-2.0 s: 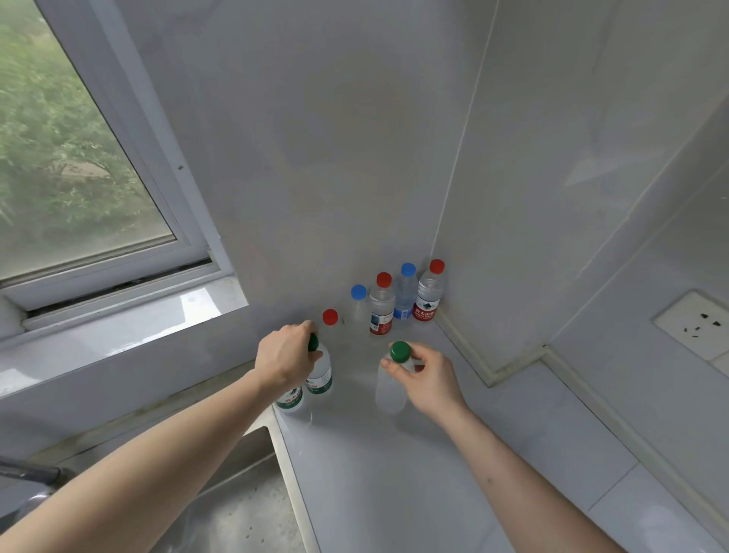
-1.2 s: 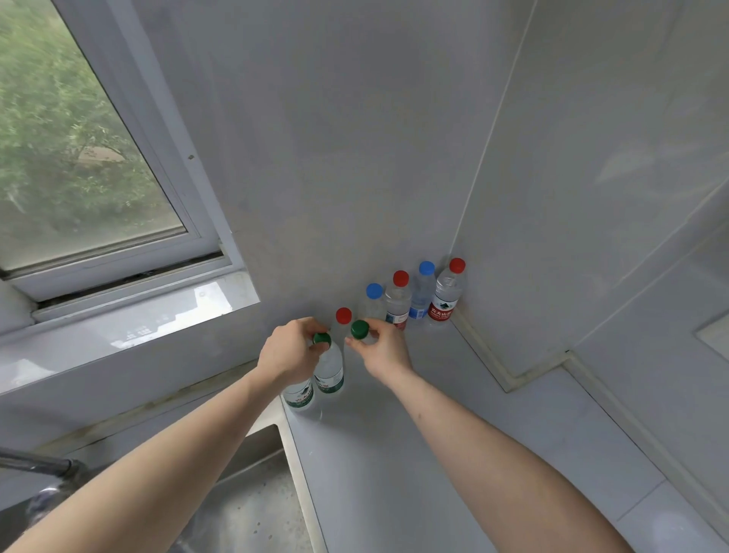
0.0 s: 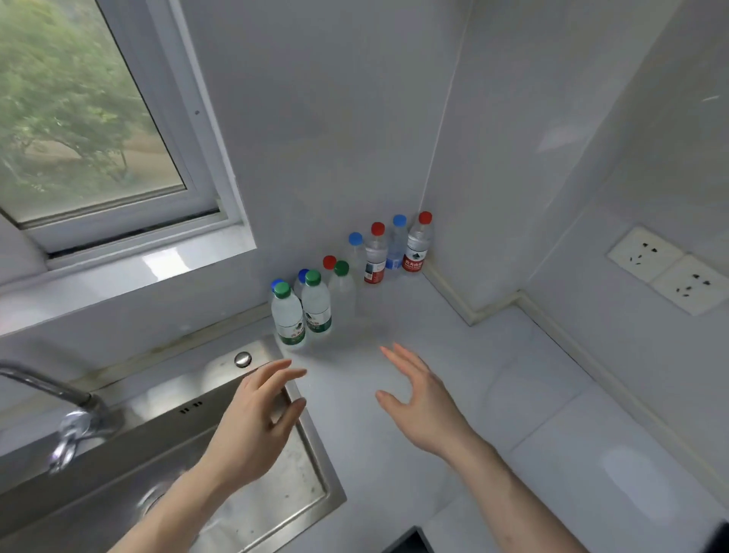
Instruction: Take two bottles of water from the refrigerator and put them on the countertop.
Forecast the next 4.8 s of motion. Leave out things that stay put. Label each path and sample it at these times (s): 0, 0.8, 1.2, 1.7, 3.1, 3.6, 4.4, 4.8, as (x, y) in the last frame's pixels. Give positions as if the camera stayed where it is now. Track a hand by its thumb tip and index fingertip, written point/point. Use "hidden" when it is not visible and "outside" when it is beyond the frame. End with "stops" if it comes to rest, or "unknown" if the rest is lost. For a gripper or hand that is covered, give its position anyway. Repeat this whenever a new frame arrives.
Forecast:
left hand: (303, 400)/(307, 373) (544, 550)/(559, 501) outside unknown
right hand: (381, 390)/(381, 344) outside/(633, 540) outside unknown

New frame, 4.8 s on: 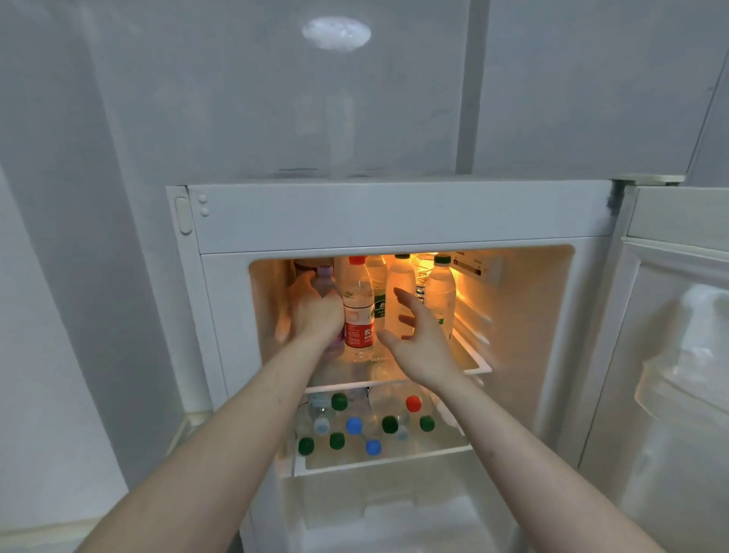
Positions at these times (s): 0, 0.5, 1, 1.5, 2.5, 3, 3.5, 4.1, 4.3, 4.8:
purple-tinted water bottle: (326, 291) (327, 314) (327, 317) (322, 317) (320, 373) outside hidden hidden hidden hidden
red-capped bottle with red label: (358, 306) (359, 307) (361, 309) (365, 312) (393, 355) outside hidden hidden hidden hidden
left hand: (326, 283)/(325, 270) (326, 286)/(327, 274) (328, 283)/(321, 278) (327, 291)/(322, 282) (333, 360)/(323, 338) outside unknown
right hand: (375, 326)/(397, 286) (356, 302)/(370, 272) (352, 305)/(367, 284) (351, 313)/(364, 295) (374, 362)/(381, 330) outside unknown

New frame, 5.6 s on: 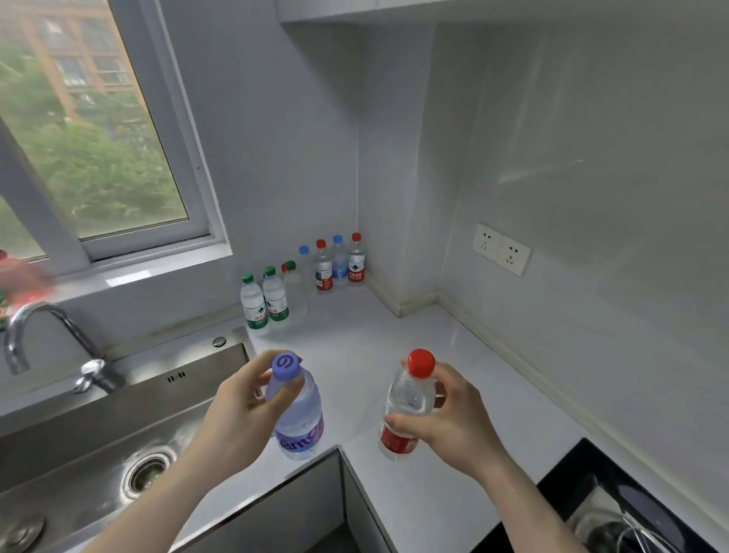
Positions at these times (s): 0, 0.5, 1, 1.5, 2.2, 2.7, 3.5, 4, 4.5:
purple-tinted water bottle: (295, 406) (256, 326) (271, 307) (289, 308) (291, 314) (291, 313) (337, 300) (335, 280) (331, 277)
red-capped bottle with red label: (409, 404) (336, 326) (325, 297) (326, 283) (312, 278) stops
left hand: (298, 374)/(301, 361) (266, 310)/(269, 300) (281, 297)/(278, 289) (296, 302)/(292, 294) (296, 310)/(294, 301) (294, 306)/(296, 297) (311, 260)/(317, 247) (305, 267)/(315, 253) (299, 262)/(314, 255)
right hand: (389, 420)/(402, 374) (322, 336)/(335, 313) (317, 302)/(325, 286) (317, 286)/(326, 272) (302, 279)/(310, 270) (318, 295)/(325, 274) (335, 308)/(339, 306) (329, 285)/(335, 277) (326, 284)/(328, 279)

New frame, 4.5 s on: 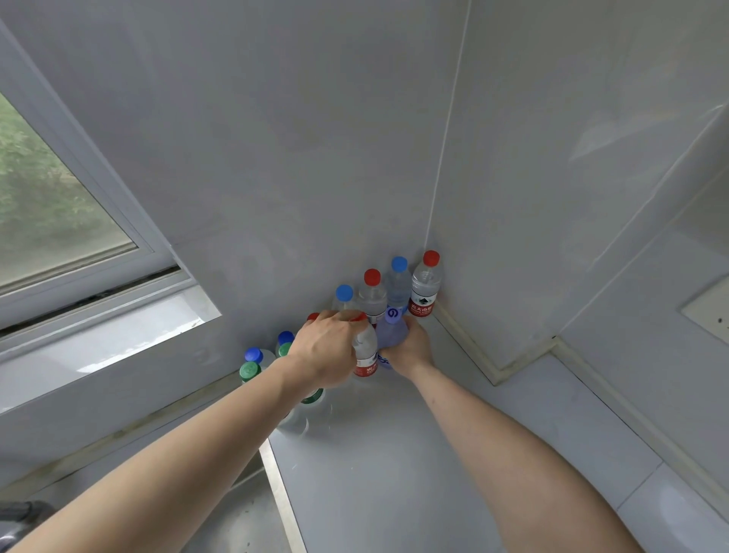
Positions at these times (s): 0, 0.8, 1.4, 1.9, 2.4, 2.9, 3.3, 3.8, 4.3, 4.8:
left hand: (342, 344)/(369, 320) (342, 399)/(365, 354) outside outside unknown
right hand: (384, 347)/(387, 338) (411, 403)/(429, 368) outside outside unknown

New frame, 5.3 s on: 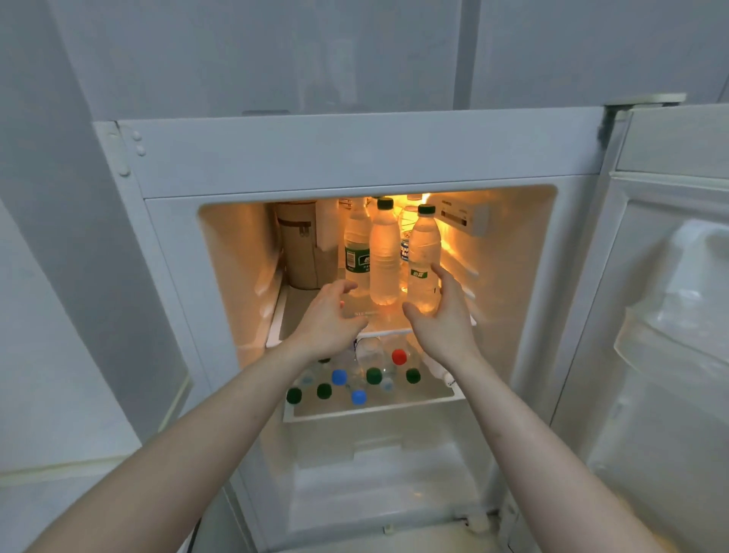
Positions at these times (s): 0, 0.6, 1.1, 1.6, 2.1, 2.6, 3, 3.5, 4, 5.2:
unlabeled clear bottle with green cap: (385, 253) (384, 254) (386, 257) (388, 257) (390, 256) (385, 258) (380, 262) (337, 320) outside hidden
green-capped bottle with small green label: (424, 260) (423, 254) (422, 255) (423, 255) (424, 256) (424, 257) (423, 261) (421, 292) outside hidden
left hand: (368, 318)/(356, 282) (394, 284)/(367, 257) (392, 294)/(370, 265) (393, 286)/(373, 260) (403, 285)/(392, 269) (401, 285)/(387, 265) (400, 299)/(375, 276) (367, 366)/(335, 327) outside unknown
right hand: (403, 300)/(431, 261) (404, 282)/(424, 271) (402, 281)/(425, 263) (404, 282)/(428, 262) (404, 283)/(430, 258) (406, 283)/(424, 264) (403, 293)/(425, 271) (382, 330)/(411, 296) outside unknown

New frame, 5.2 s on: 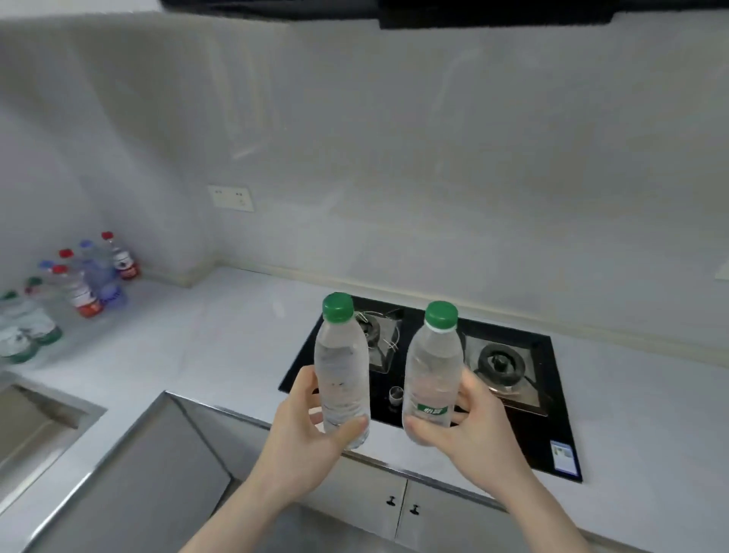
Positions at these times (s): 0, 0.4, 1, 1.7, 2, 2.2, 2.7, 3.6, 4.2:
unlabeled clear bottle with green cap: (343, 371) (156, 356) (88, 325) (102, 300) (107, 294) (109, 292) (117, 284) (127, 267) (124, 264)
green-capped bottle with small green label: (433, 374) (248, 347) (163, 309) (172, 277) (166, 276) (161, 274) (154, 277) (169, 277) (171, 278)
left hand: (364, 421)/(345, 380) (179, 396)/(162, 360) (115, 348)/(93, 323) (126, 311)/(103, 298) (126, 303)/(107, 293) (125, 302)/(109, 294) (129, 292)/(115, 287) (136, 273)/(120, 275) (137, 273)/(111, 280)
right hand: (408, 427)/(424, 377) (232, 394)/(240, 351) (148, 339)/(160, 311) (162, 295)/(167, 275) (156, 291)/(165, 278) (149, 288)/(160, 276) (141, 286)/(156, 277) (162, 287)/(170, 275) (165, 289)/(171, 277)

